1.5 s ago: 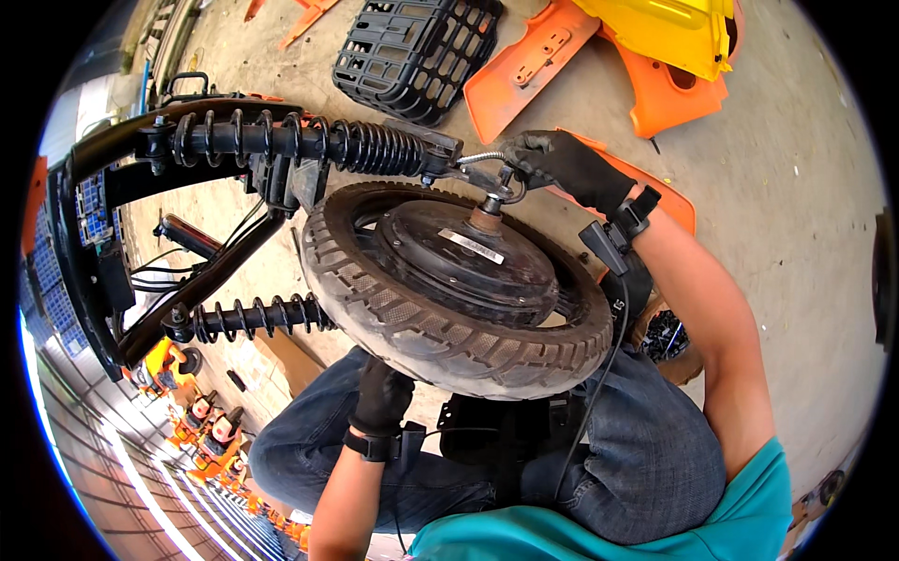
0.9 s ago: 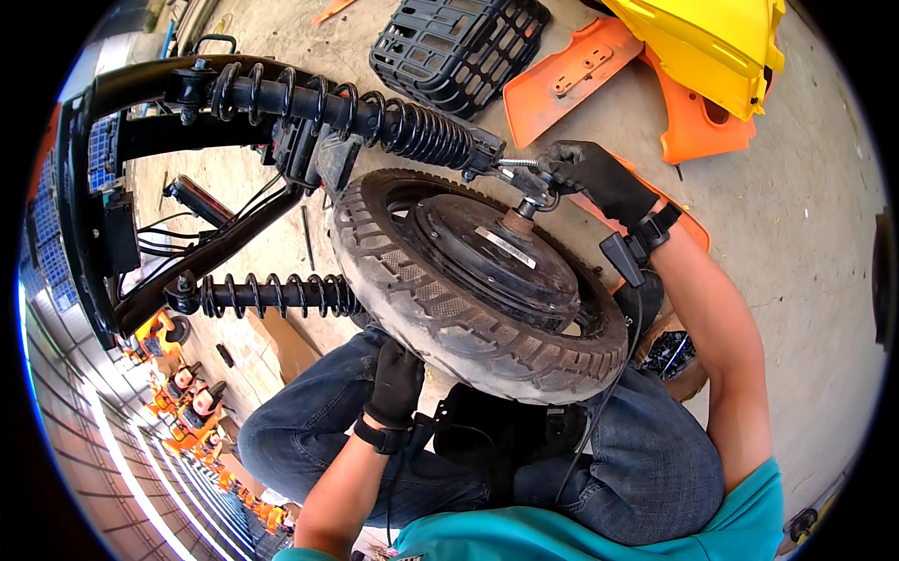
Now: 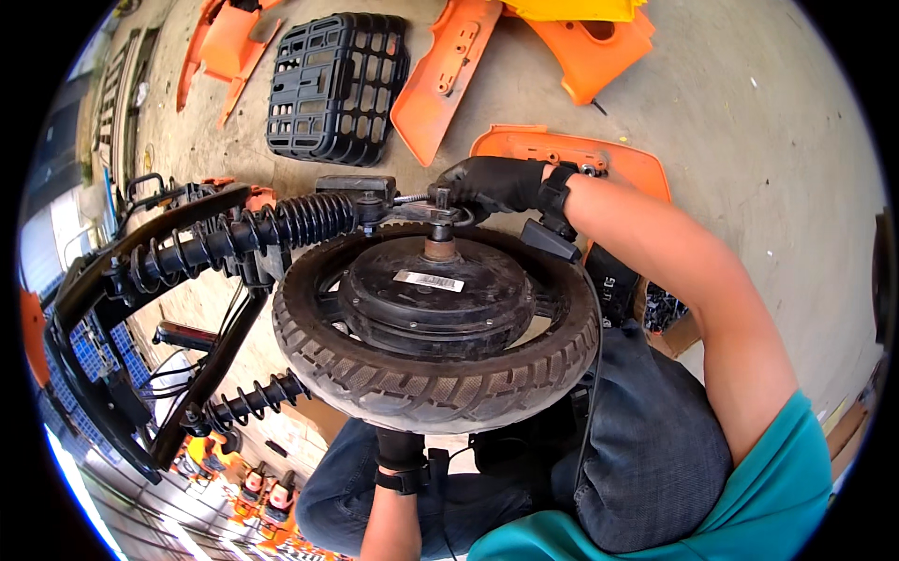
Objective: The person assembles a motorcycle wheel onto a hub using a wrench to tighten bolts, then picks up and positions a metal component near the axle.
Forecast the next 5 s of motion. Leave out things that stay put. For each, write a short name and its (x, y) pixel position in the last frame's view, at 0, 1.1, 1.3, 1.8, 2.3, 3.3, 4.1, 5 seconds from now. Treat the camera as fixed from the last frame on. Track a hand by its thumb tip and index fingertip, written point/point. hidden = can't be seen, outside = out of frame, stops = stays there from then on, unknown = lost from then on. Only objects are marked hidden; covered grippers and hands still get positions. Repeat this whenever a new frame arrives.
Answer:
silver flange nut: (587, 170) (587, 170) (587, 170) (587, 170) (583, 173) (515, 171) hidden (600, 200)
right hand: (438, 193)/(436, 202) (568, 131)/(553, 147) (603, 154)/(596, 158) (608, 160)/(612, 155) (589, 177)/(585, 157) (536, 169)/(510, 156) (596, 179)/(599, 168) (594, 167)/(589, 163)

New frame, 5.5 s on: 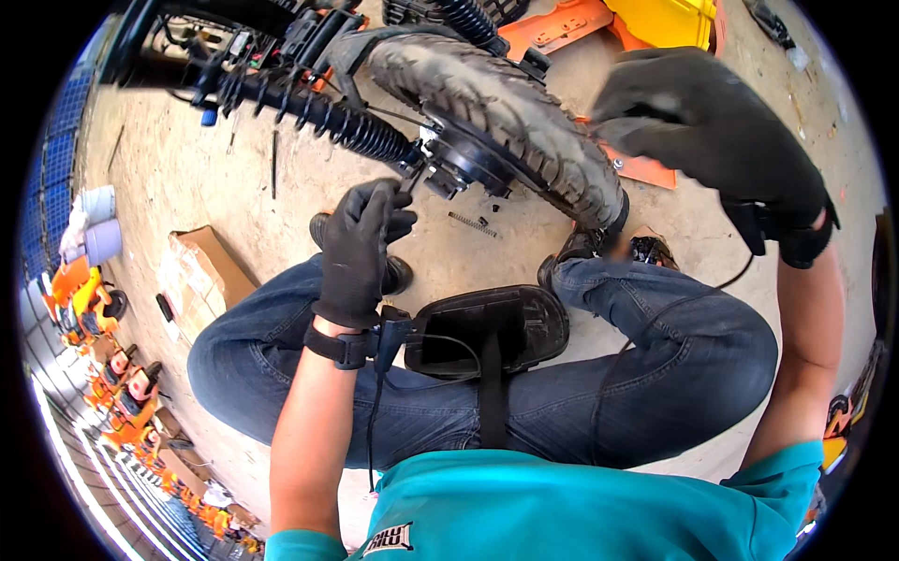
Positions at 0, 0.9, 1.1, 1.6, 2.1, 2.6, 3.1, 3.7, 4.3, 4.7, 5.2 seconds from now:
motorcycle wheel with hub motor: (494, 133) (491, 161) (491, 147) (500, 121) (465, 138) (465, 138) (465, 138) (484, 127) (487, 126) (465, 118) (465, 123)
small metal axle bracket: (416, 174) hidden hidden hidden hidden hidden hidden hidden (460, 166) stops
left hand: (377, 188)/(398, 182) (397, 183)/(409, 183) (438, 185)/(446, 185) (458, 162)/(462, 158) (474, 156)/(478, 154) (486, 165)/(481, 147) (475, 170)/(474, 151) (475, 160)/(476, 152) (450, 170)/(458, 164) (446, 186)/(447, 176) (445, 174)/(454, 170)
right hand: (627, 137)/(609, 117) (456, 124)/(470, 97) (566, 81)/(572, 39) (594, 95)/(604, 45) (498, 151)/(521, 133) (502, 197)/(514, 191) (486, 178)/(499, 161) (540, 100)/(561, 82) (553, 111)/(554, 53) (522, 129)/(539, 57) (528, 128)/(543, 55)

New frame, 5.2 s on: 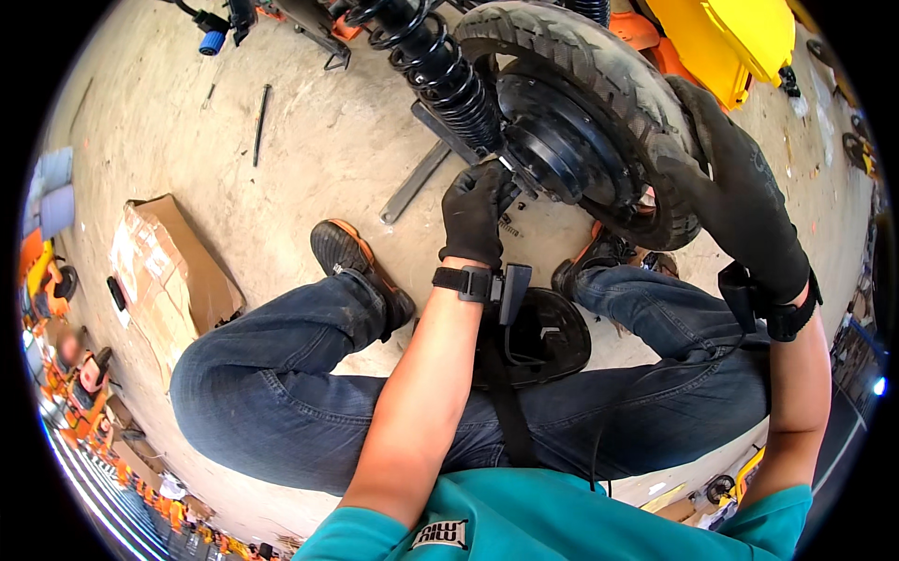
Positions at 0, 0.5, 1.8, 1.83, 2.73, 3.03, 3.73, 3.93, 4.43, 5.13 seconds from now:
right hand: (660, 155)/(677, 88) (637, 160)/(662, 81) (631, 158)/(653, 87) (631, 157)/(653, 87) (627, 157)/(657, 88) (626, 156)/(655, 90) (627, 155)/(651, 86) (624, 157)/(654, 80) stops

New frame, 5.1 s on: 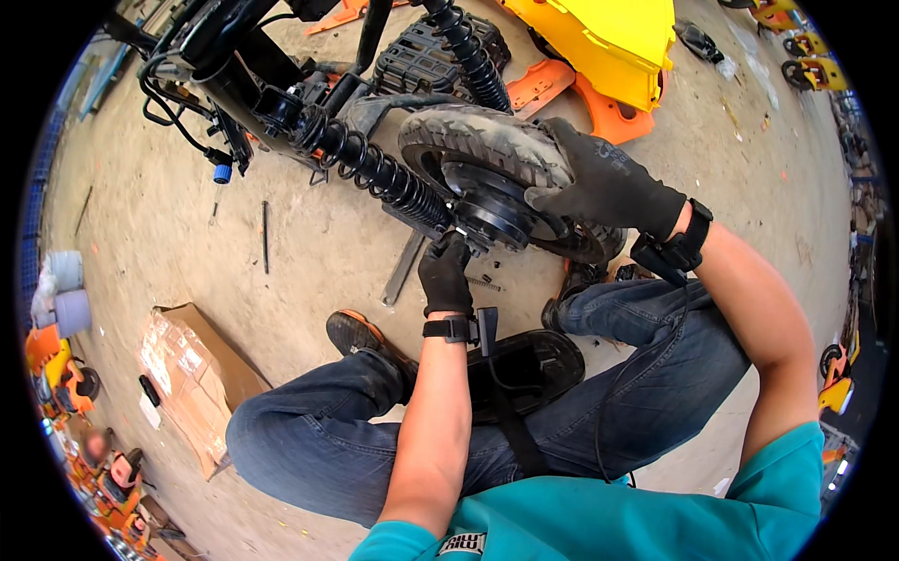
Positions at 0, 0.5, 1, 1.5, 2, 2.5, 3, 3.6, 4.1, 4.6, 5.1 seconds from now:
motorcycle wheel with hub motor: (501, 182) (503, 183) (501, 182) (514, 171) (516, 176) (526, 179) (513, 174) (513, 181) (506, 185) (511, 182) (496, 188)
small metal axle bracket: (461, 233) (460, 232) (460, 232) (458, 236) (442, 236) (442, 236) (446, 237) (451, 233) (464, 231) (461, 231) (458, 238)
left hand: (455, 233)/(459, 231) (459, 235)/(461, 234) (460, 237)/(462, 234) (457, 249)/(456, 235) (453, 258)/(445, 227) (443, 256)/(445, 239) (448, 255)/(444, 232) (445, 237)/(447, 228) (453, 232)/(458, 232) (453, 233)/(461, 239) (464, 236)/(464, 235)
right hand: (539, 200)/(550, 125) (538, 198)/(549, 126) (537, 200)/(550, 127) (532, 202)/(542, 127) (529, 208)/(531, 128) (525, 206)/(532, 135) (528, 208)/(532, 124) (527, 200)/(536, 121) (537, 197)/(546, 128) stops

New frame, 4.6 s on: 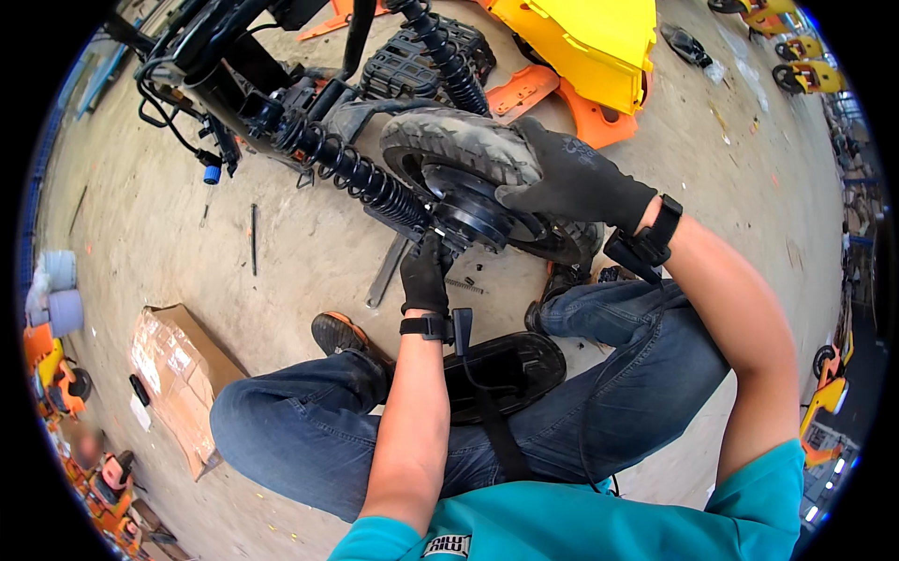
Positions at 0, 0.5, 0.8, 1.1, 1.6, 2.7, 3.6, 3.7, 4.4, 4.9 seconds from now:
motorcycle wheel with hub motor: (482, 182) (470, 188) (482, 191) (480, 189) (480, 187) (475, 182) (486, 180) (475, 179) (480, 181) (529, 197)
right hand: (505, 200)/(517, 132) (506, 195)/(515, 128) (511, 190)/(516, 131) (510, 189)/(516, 132) (509, 192)/(511, 129) (501, 199)/(512, 127) (499, 201)/(512, 122) (497, 200)/(510, 122) (501, 200)/(513, 121) (774, 170)/(756, 119)

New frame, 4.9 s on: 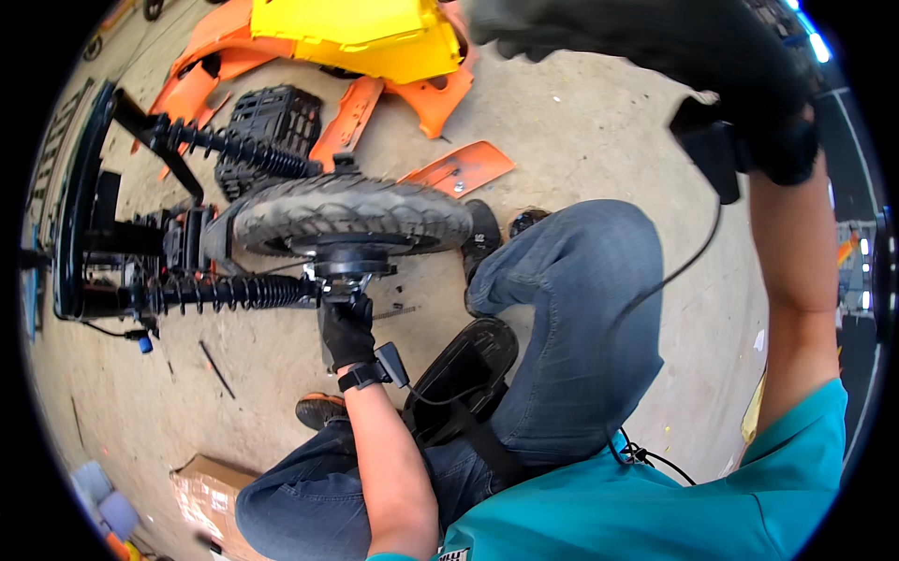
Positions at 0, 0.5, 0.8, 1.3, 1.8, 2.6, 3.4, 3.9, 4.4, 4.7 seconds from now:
small metal axle bracket: (339, 293) (306, 321) hidden hidden hidden hidden hidden hidden (334, 307) (334, 307)
left hand: (312, 308)/(318, 294) (322, 340)/(325, 334) (322, 369)/(321, 362) (329, 383)/(328, 378) (333, 382)/(332, 378) (338, 386)/(337, 383) (339, 393)/(337, 391) (338, 400)/(337, 397) (360, 345)/(361, 343) (358, 332)/(364, 334)
right hand: (427, 50)/(434, 7) (555, 257)/(556, 248) (533, 283)/(531, 281) (518, 304)/(515, 300) (508, 300)/(502, 287) (512, 284)/(512, 283) (517, 286)/(515, 285) (511, 262)/(526, 245) (521, 254)/(528, 231) (526, 248)/(523, 230)

